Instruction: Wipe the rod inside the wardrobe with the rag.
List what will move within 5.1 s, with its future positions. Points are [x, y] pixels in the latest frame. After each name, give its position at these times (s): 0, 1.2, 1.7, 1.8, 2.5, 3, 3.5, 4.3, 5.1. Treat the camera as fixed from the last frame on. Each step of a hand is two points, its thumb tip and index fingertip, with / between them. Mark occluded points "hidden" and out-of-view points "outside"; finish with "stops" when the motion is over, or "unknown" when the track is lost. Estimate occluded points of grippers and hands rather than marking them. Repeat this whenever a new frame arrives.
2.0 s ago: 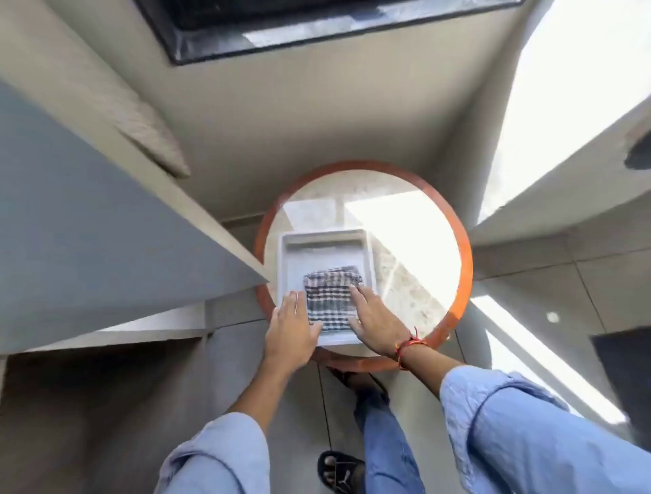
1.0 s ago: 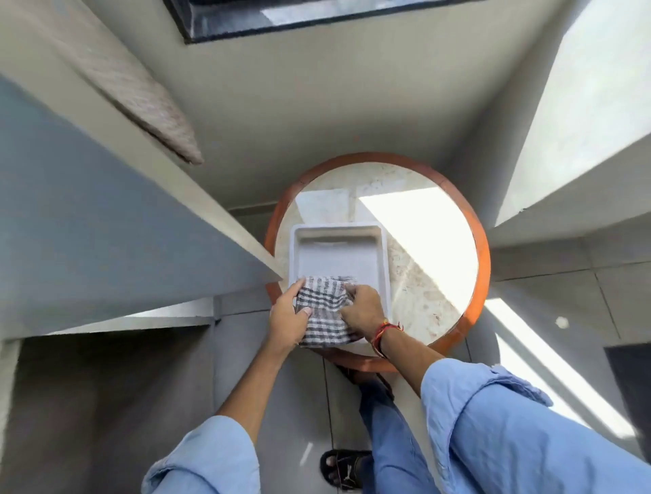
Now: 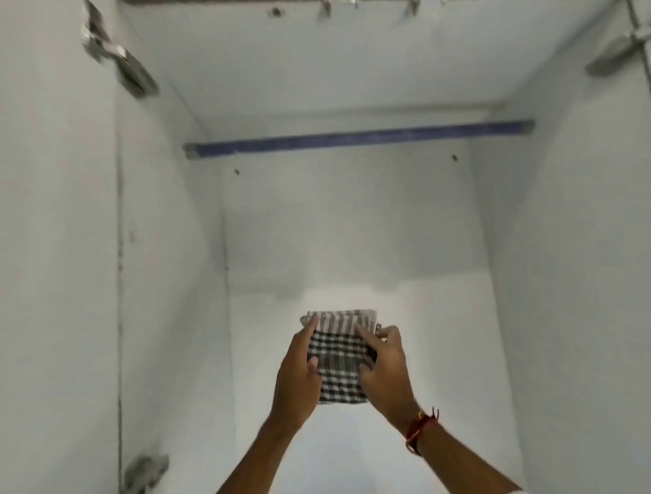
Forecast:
black and white checkered rag: [341, 356] [247, 152] [246, 152] [250, 154] [281, 152] [264, 155] [352, 146] [442, 139] [419, 143]
left hand: [310, 363]/[316, 318] [239, 165]/[218, 125] [228, 155]/[212, 122] [228, 159]/[212, 124] [225, 155]/[211, 125] [224, 157]/[214, 126] [240, 154]/[220, 122] [325, 161]/[313, 127] [325, 161]/[314, 128]
right hand: [375, 370]/[362, 329] [238, 153]/[240, 121] [237, 154]/[231, 123] [243, 155]/[239, 127] [267, 155]/[264, 125] [250, 156]/[247, 129] [339, 145]/[339, 124] [430, 140]/[434, 121] [406, 145]/[406, 122]

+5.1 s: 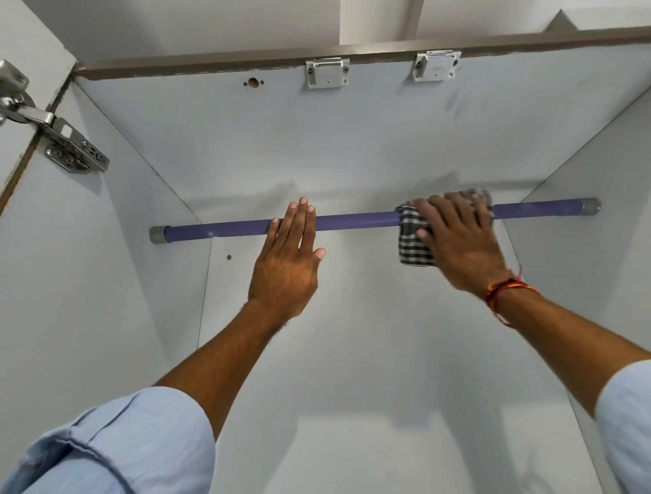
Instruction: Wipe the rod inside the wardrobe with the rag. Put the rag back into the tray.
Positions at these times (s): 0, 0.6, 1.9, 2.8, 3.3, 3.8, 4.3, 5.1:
black and white checkered rag: [444, 227] [515, 223] [500, 222] [644, 355] hidden hidden hidden hidden
left hand: [320, 249]/[307, 210] [440, 253]/[410, 206] [433, 242]/[416, 200] [516, 302]/[535, 282] unknown
right hand: [426, 229]/[424, 203] [483, 226]/[479, 201] [453, 226]/[454, 188] [575, 345]/[612, 306] unknown

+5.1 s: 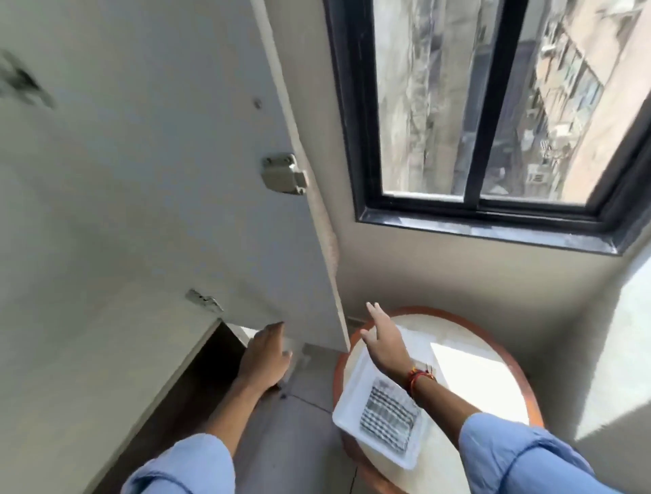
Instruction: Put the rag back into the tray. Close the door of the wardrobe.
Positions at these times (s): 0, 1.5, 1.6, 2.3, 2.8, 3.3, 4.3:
brown wardrobe door with keyhole: [193, 163] outside outside outside outside outside outside

